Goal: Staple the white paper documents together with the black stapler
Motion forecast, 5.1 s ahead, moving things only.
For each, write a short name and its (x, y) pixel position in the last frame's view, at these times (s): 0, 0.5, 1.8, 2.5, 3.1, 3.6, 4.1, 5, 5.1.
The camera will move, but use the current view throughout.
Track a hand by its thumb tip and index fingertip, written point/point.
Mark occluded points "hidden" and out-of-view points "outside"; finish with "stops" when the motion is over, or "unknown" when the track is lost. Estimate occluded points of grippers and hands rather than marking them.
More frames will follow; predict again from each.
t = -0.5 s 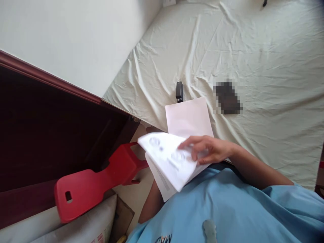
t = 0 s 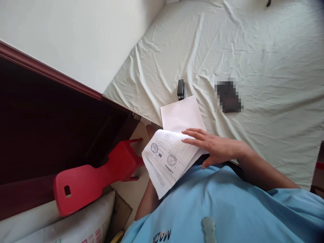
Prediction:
white paper documents: (180, 140) (187, 132) (190, 134) (198, 139) (200, 137) (199, 129) (199, 123) (199, 124) (198, 128)
right hand: (199, 163)/(181, 142) (201, 125)/(200, 116) (200, 126)/(196, 125) (180, 108)/(181, 112) (175, 107)/(179, 111) (186, 99)/(185, 102) (187, 94)/(186, 97) (189, 98)/(180, 91) (192, 101)/(186, 92)

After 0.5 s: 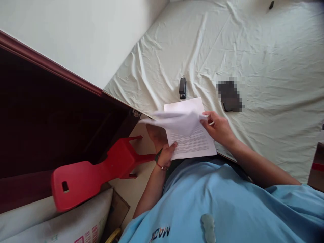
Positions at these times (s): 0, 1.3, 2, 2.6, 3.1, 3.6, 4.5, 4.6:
white paper documents: (188, 130) (191, 131) (199, 137) (201, 135) (199, 128) (200, 122) (200, 122) (199, 126)
right hand: (202, 123)/(201, 114) (201, 124)/(197, 123) (183, 106)/(183, 110) (177, 105)/(181, 109) (187, 98)/(187, 101) (188, 92)/(188, 96) (191, 97)/(182, 89) (194, 99)/(188, 90)

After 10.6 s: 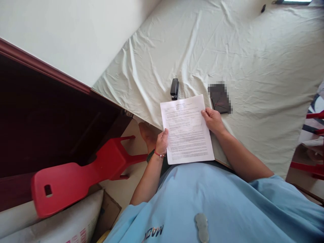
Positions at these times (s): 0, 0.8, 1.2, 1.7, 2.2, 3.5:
left hand: (168, 129)/(174, 129) (173, 133)/(176, 133) (172, 134)/(175, 133) (165, 127)/(170, 125) (165, 129)/(170, 126) (178, 154)/(182, 155)

